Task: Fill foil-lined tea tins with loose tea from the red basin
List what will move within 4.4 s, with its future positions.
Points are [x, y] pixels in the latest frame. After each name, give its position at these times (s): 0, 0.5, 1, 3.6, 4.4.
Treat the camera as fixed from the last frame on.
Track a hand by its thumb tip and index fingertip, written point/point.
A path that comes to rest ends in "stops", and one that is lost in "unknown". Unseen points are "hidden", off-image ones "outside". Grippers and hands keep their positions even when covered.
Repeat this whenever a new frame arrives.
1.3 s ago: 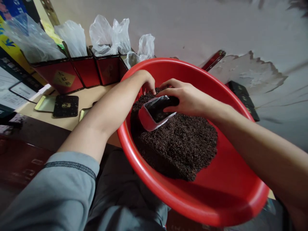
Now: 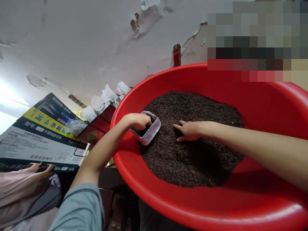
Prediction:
right hand: [174, 141]/[171, 125] [165, 140]/[163, 121] [167, 146]/[165, 129] [180, 149]/[180, 131] unknown

